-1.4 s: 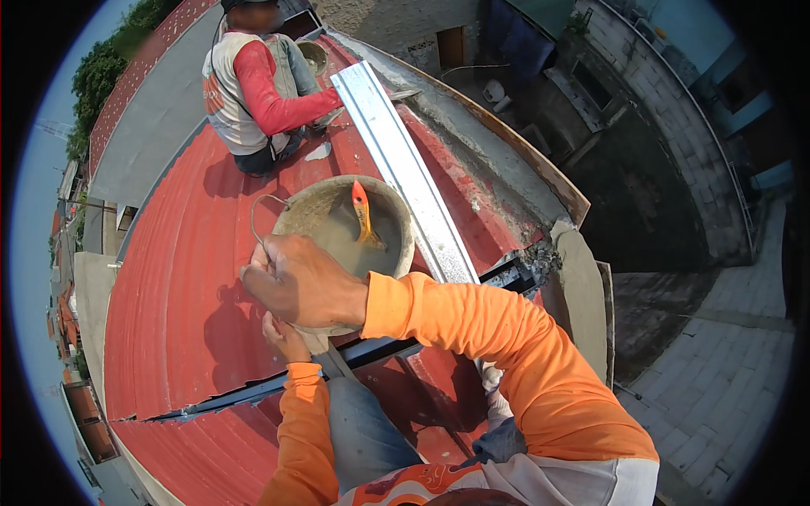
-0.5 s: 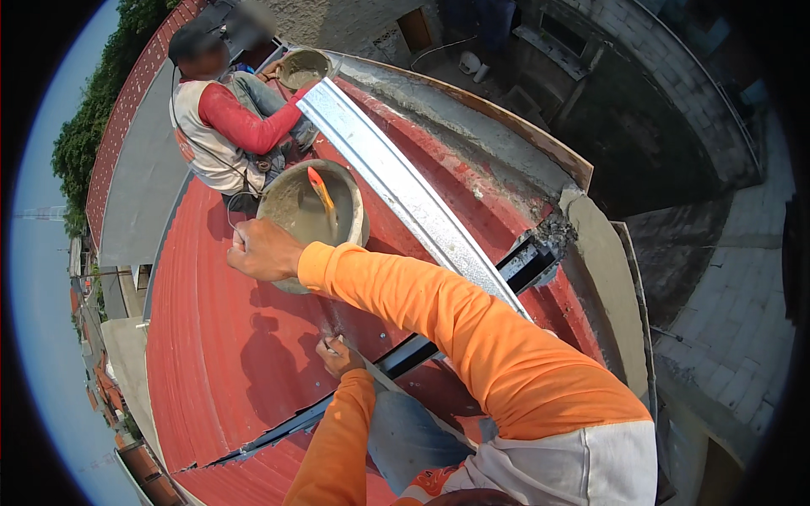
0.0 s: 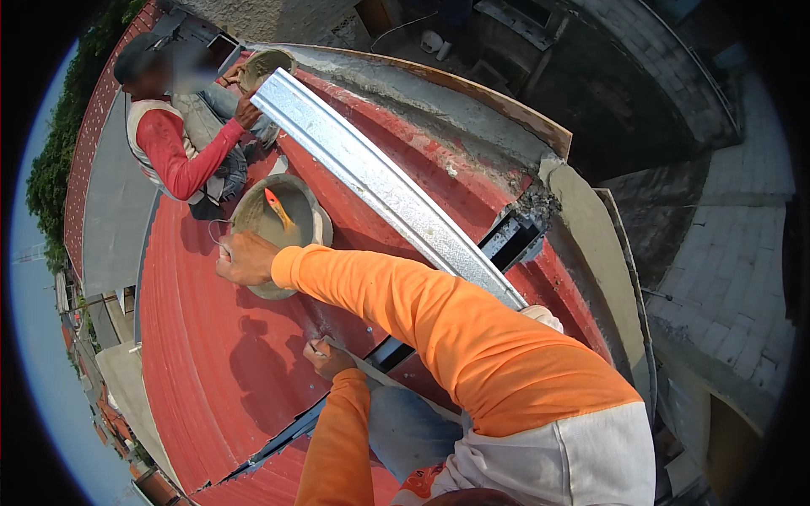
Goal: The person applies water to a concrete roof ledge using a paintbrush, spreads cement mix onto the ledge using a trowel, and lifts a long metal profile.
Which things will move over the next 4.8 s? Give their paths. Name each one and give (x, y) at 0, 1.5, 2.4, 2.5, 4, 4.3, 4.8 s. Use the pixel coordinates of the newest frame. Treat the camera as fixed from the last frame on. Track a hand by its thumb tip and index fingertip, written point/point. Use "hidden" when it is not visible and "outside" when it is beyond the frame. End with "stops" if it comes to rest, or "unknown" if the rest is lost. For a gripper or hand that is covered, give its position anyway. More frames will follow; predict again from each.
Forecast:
water bucket with orange paintbrush: (280, 228) (281, 66) stops
long silver metal profile: (386, 183) (386, 183) (365, 186) (366, 185) (408, 219) (407, 217) (385, 194)
right hand: (225, 264)/(234, 263) (285, 242)/(279, 219) (395, 223)/(414, 169) (395, 222)/(416, 168) (398, 212)/(431, 157) (396, 210)/(429, 157) (395, 214)/(422, 170)

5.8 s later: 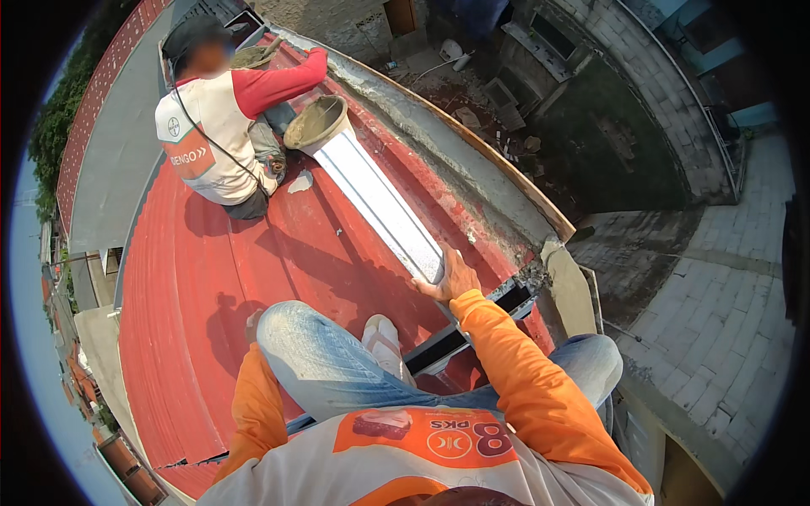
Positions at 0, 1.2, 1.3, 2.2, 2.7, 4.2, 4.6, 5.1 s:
long silver metal profile: (399, 234) (440, 258) (439, 255) (439, 257) (444, 258) (439, 253) stops
left hand: (277, 296)/(281, 298) (407, 184)/(372, 203) (407, 186)/(369, 200) (447, 234)/(397, 225) (441, 235)/(405, 216) (439, 230)/(432, 226) stops
right hand: (433, 284)/(461, 245) (518, 319)/(539, 295) (498, 330)/(516, 302) (495, 336)/(511, 311) (490, 335)/(505, 310) stops

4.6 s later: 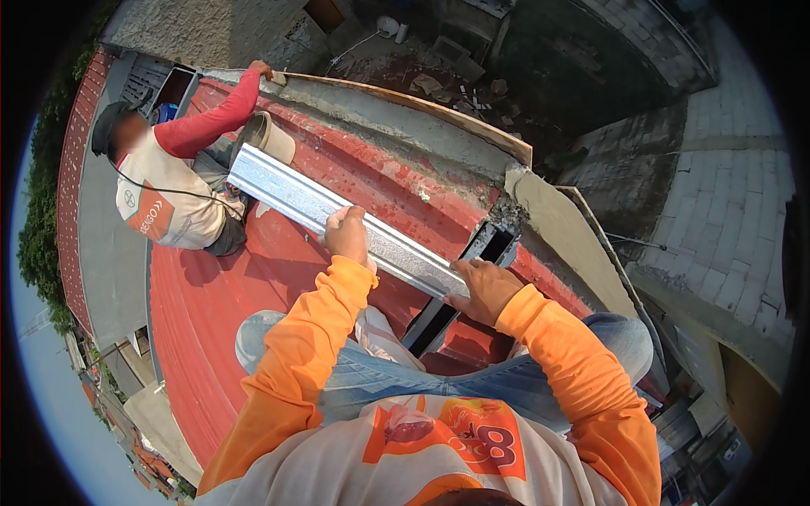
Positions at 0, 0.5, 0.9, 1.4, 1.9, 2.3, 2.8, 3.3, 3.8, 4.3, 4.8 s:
long silver metal profile: (363, 231) (362, 233) (362, 234) (361, 233) (371, 240) (376, 242) stops
right hand: (451, 299)/(460, 267) (450, 300)/(458, 267) (450, 301)/(459, 268) (448, 302)/(460, 272) (441, 306)/(454, 276) (439, 304)/(453, 278) (439, 305)/(452, 281) (494, 250)/(506, 219) (479, 254)/(499, 222) (478, 251)/(490, 229) (473, 251)/(489, 226)

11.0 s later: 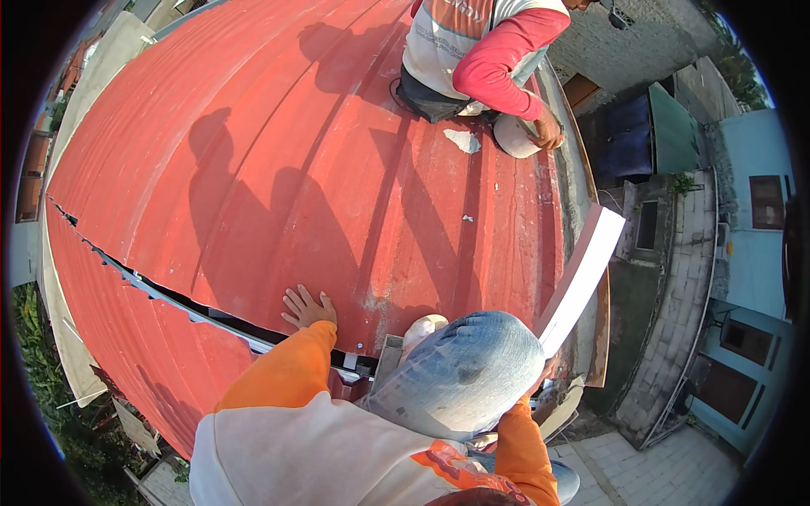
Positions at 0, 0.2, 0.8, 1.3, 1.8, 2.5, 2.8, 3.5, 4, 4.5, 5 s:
water bucket with orange paintbrush: (519, 133) (519, 133) (519, 133) (519, 133) (519, 133) (410, 181) (402, 181) (313, 231) (270, 330) (282, 363) (278, 357)

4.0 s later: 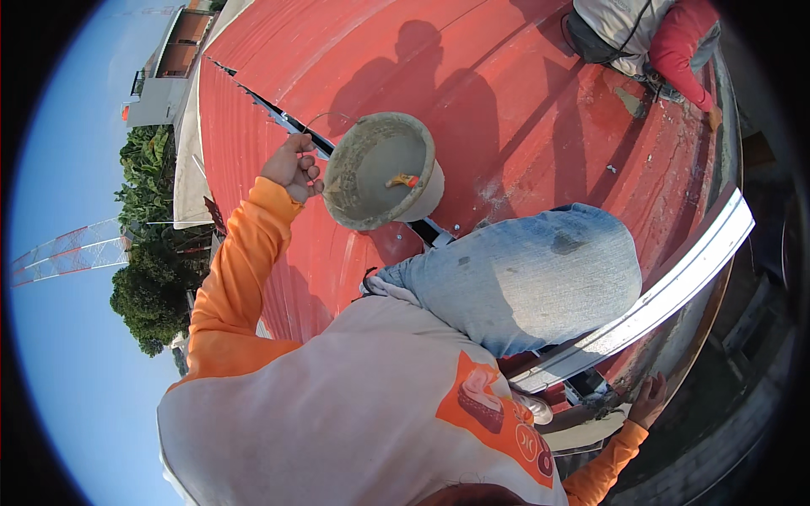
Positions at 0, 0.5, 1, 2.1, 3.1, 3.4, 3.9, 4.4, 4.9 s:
water bucket with orange paintbrush: (383, 171) (379, 206) (381, 205) hidden hidden hidden hidden hidden hidden
bucket of cement mix: hidden hidden hidden hidden hidden hidden hidden (702, 337) (689, 376)
wooden-handled trowel: (766, 131) (766, 131) (766, 131) (766, 131) (766, 131) (766, 131) (766, 131) (642, 365) (651, 398)
left hand: (311, 135)/(309, 145) (306, 180)/(304, 196) (319, 176)/(317, 189) (709, 109)/(702, 93) unknown
right hand: (650, 378)/(659, 370) (652, 378)/(661, 371) (647, 381)/(656, 375) (594, 429)/(608, 423) (572, 425)/(585, 421) (656, 450)/(662, 439) unknown

